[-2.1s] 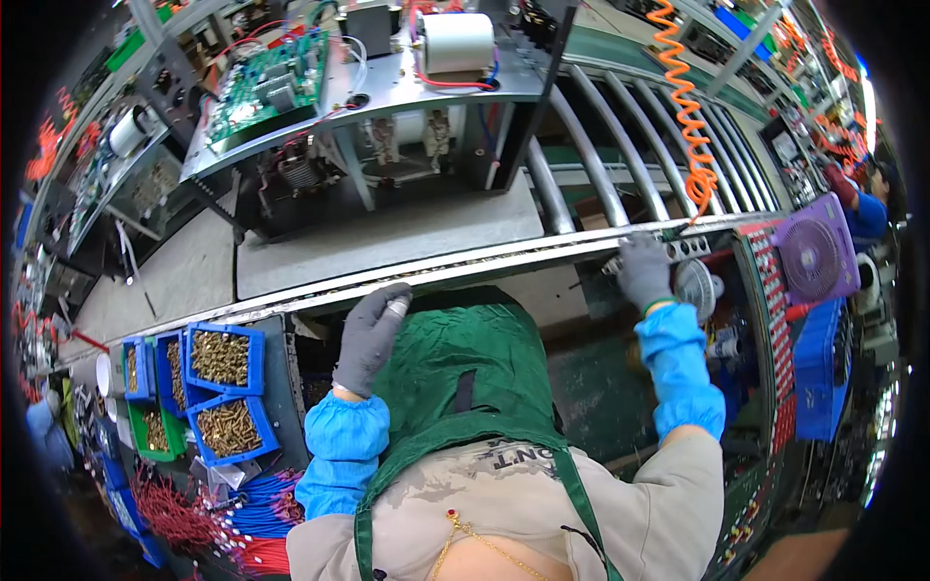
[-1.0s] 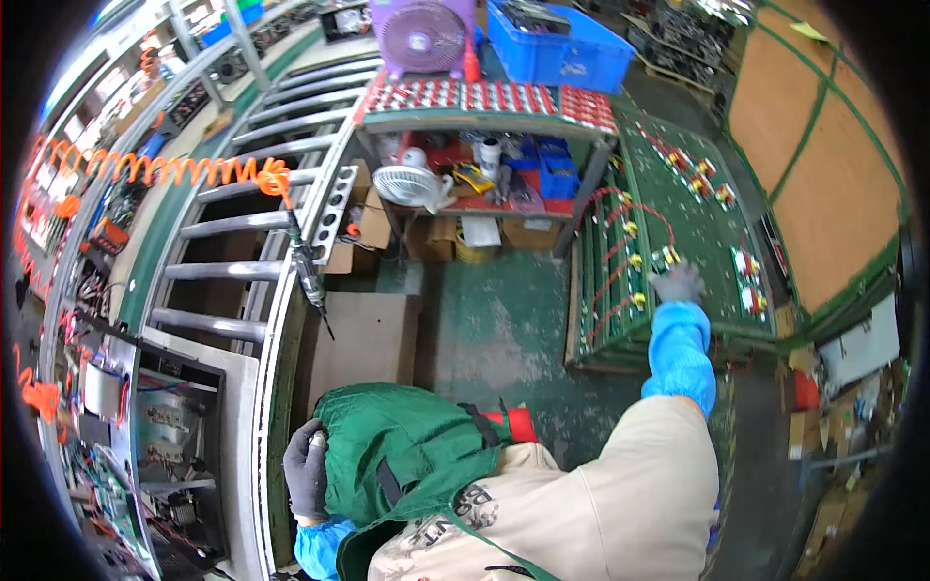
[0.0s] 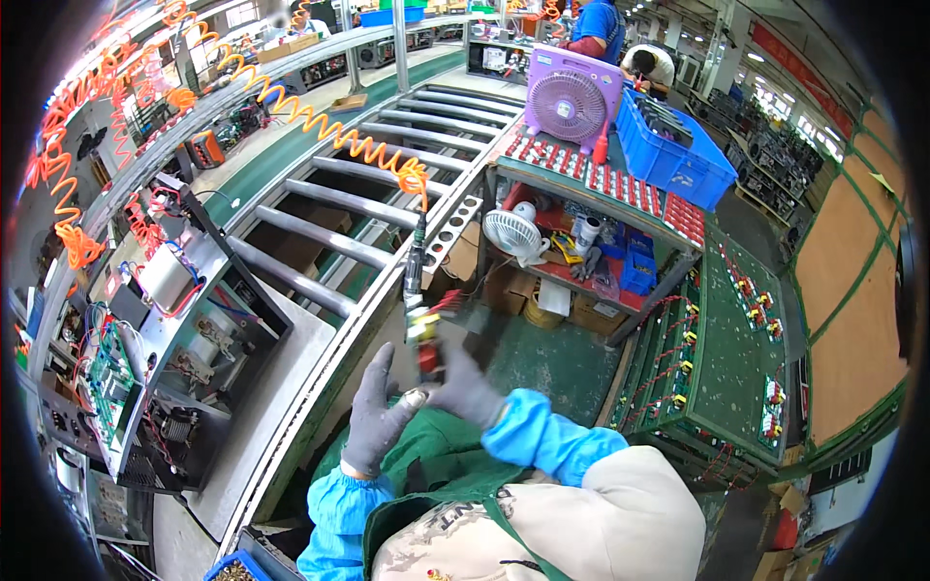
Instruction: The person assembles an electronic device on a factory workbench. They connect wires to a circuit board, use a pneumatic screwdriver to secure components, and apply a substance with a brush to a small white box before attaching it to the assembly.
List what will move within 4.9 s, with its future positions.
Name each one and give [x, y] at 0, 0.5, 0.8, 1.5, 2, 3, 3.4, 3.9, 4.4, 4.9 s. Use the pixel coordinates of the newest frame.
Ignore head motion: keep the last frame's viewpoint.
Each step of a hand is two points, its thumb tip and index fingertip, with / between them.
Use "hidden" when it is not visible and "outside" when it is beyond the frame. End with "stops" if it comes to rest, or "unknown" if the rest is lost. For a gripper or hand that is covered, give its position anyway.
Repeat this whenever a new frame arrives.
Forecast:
small green circuit board with yellow transformer and red wire: [426, 340] [264, 421] [250, 465] [264, 496] [256, 481] [220, 446] [210, 445] [212, 445] [217, 450] [220, 450]
left hand: [419, 396]/[390, 350] [304, 433]/[284, 415] [288, 470]/[268, 458] [301, 501]/[285, 491] [298, 487]/[281, 473] [254, 458]/[240, 432] [240, 462]/[225, 434] [242, 460]/[229, 436] [247, 463]/[234, 439] [251, 462]/[238, 438]
right hand: [411, 394]/[424, 336] [311, 411]/[300, 394] [276, 286]/[268, 286] [203, 372]/[217, 371] [190, 361]/[187, 360] [221, 366]/[223, 365] [221, 384]/[231, 379] [227, 405]/[237, 382] [209, 401]/[231, 376] [221, 377]/[232, 368]

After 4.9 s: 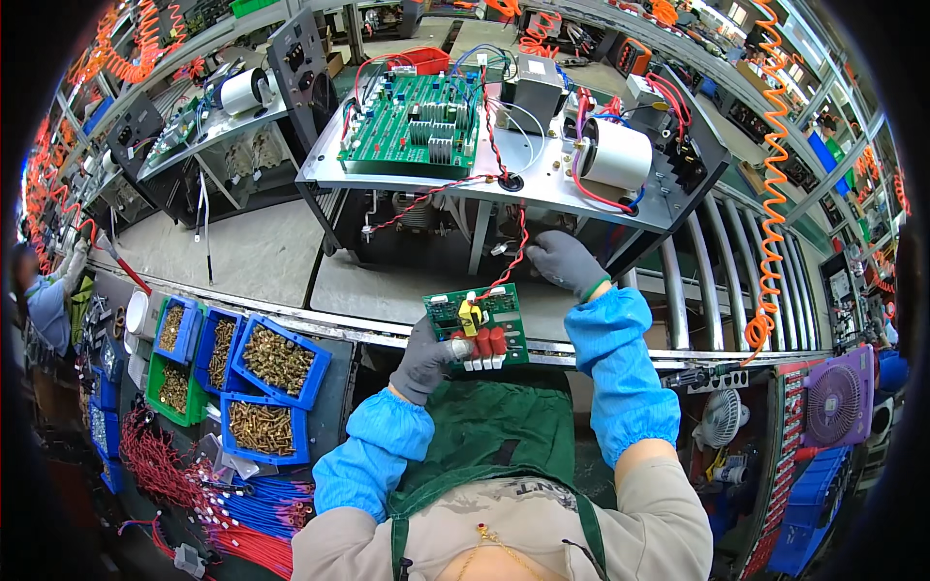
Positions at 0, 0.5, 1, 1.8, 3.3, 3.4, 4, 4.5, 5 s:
small green circuit board with yellow transformer and red wire: [477, 327] [472, 330] [532, 285] [548, 267] [549, 260] [549, 261] [548, 261] [540, 249] [540, 241]
left hand: [468, 346]/[474, 308] [463, 350]/[470, 311] [528, 314]/[525, 277] [545, 289]/[536, 253] [516, 252]/[531, 247] [518, 254]/[532, 250] [503, 244]/[512, 241] [502, 255]/[502, 237] [501, 258]/[500, 255]
right hand: [520, 249]/[531, 253] [519, 252]/[511, 237] [574, 236]/[561, 260] [595, 237]/[578, 246] [580, 243]/[573, 244] [580, 245]/[575, 247] [578, 244]/[569, 237] [580, 235]/[574, 239] [573, 224]/[574, 213]

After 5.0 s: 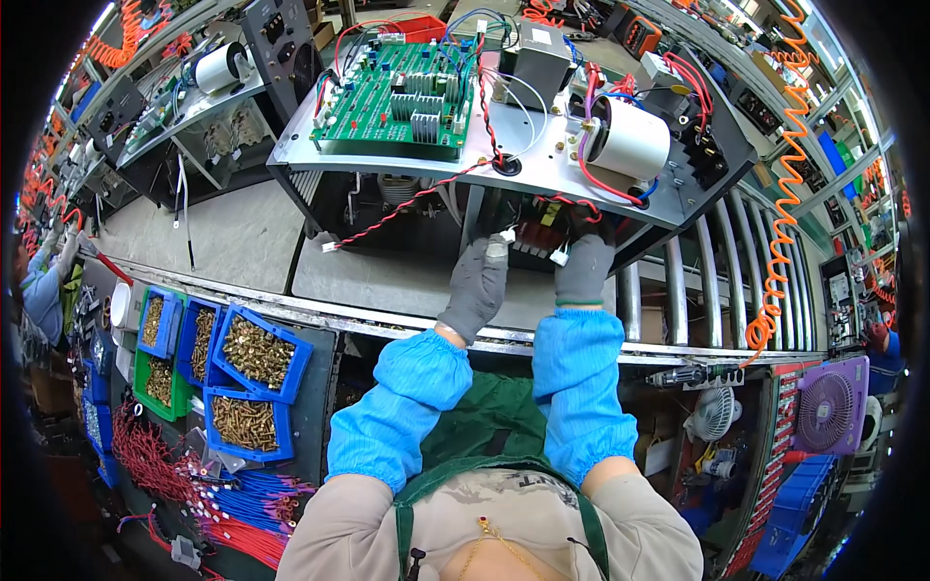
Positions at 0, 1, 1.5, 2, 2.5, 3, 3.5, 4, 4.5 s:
pneumatic screwdriver with orange coiled hose: [682, 375] [682, 375] [680, 379] [684, 378] [615, 393] [544, 384] [549, 359] [532, 385] [539, 436]
left hand: [497, 243]/[496, 239] [525, 233]/[523, 242] [525, 296]/[526, 284] [518, 342]/[519, 329] [565, 400]/[572, 369] [379, 351]/[371, 320] [183, 330]/[177, 323] [170, 397]/[164, 393] [117, 374]/[118, 365]
right hand: [577, 211]/[579, 199] [558, 260]/[580, 226] [646, 392]/[657, 386] [688, 380]/[697, 366] [627, 416]/[637, 379] [537, 354]/[544, 323] [523, 342]/[534, 313] [527, 353]/[519, 340] [566, 426]/[540, 391]

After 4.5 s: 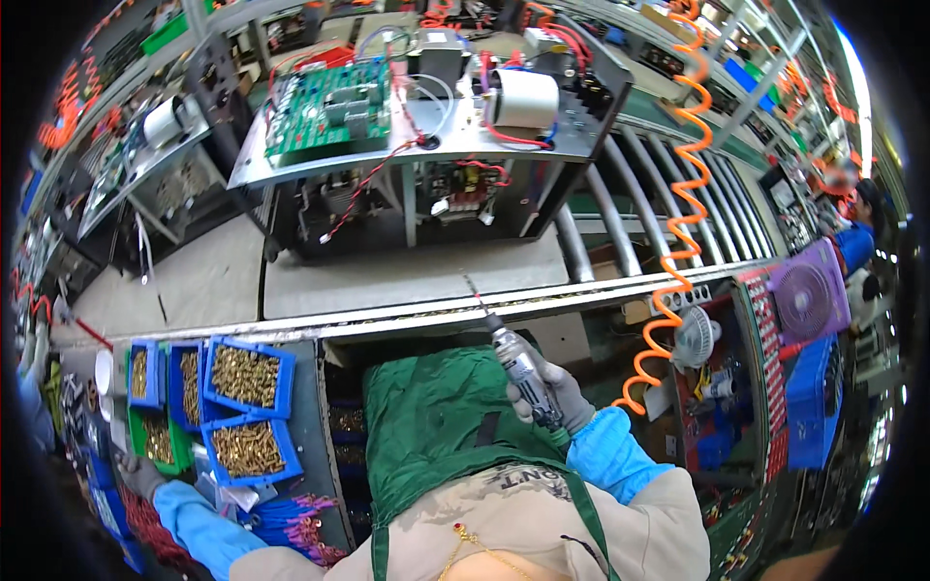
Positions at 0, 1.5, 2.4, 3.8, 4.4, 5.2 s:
pneumatic screwdriver with orange coiled hose: [525, 378] [480, 364] [464, 311] [448, 300] [472, 349] [472, 335]
left hand: [118, 458]/[116, 448] [408, 246]/[426, 256] [429, 276]/[437, 272] [473, 225]/[481, 229] [415, 236]/[425, 238] [427, 239]/[438, 240]
right hand: [547, 365]/[514, 345] [508, 376]/[496, 325] [496, 299]/[496, 262] [494, 284]/[483, 257] [501, 348]/[495, 305] [506, 329]/[501, 290]

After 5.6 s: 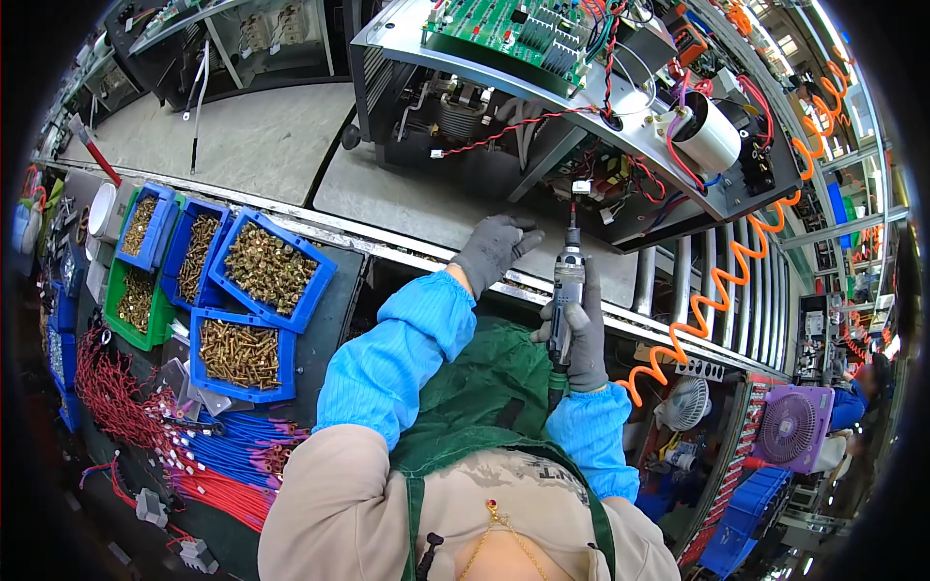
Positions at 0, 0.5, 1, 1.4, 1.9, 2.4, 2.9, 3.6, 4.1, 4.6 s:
pneumatic screwdriver with orange coiled hose: [565, 305] [557, 296] [562, 319] [547, 358] [560, 351] [566, 326] [567, 305] [544, 298] stops
left hand: [535, 236]/[535, 237] [511, 221]/[518, 229] [508, 211]/[519, 216] [517, 205]/[529, 211] [558, 233]/[566, 240] [578, 217]/[578, 238] [564, 227]/[567, 233] [551, 211]/[549, 224] [532, 223]/[530, 236] [522, 222]/[523, 225]
right hand: [569, 305]/[588, 264] [573, 291]/[580, 255] [571, 326]/[576, 279] [548, 370]/[559, 312] [576, 358]/[573, 309] [580, 324]/[583, 284] [573, 302]/[585, 266] [555, 292]/[568, 261] [556, 288]/[566, 257] [561, 296]/[565, 261]

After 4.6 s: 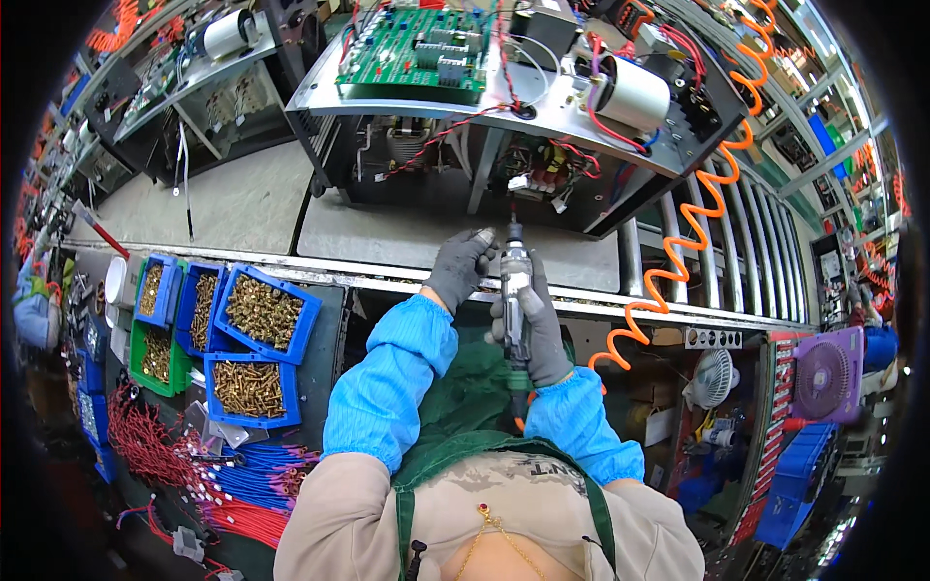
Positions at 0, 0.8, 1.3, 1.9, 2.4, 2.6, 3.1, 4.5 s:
pneumatic screwdriver with orange coiled hose: [516, 298] [574, 360] [575, 354] [571, 321] [566, 306] [559, 307] [553, 307] [573, 346]
left hand: [488, 231]/[490, 234] [546, 224]/[543, 237] [534, 219]/[531, 230] [541, 213]/[531, 209] [517, 226]/[520, 210] [520, 233]/[516, 229] [522, 248]/[506, 248] [539, 214]/[546, 220]
right hand: [526, 293]/[532, 259] [587, 364]/[573, 319] [591, 353]/[576, 313] [577, 326]/[577, 287] [575, 314]/[572, 274] [563, 309]/[568, 269] [567, 301]/[562, 270] [575, 352]/[582, 307]

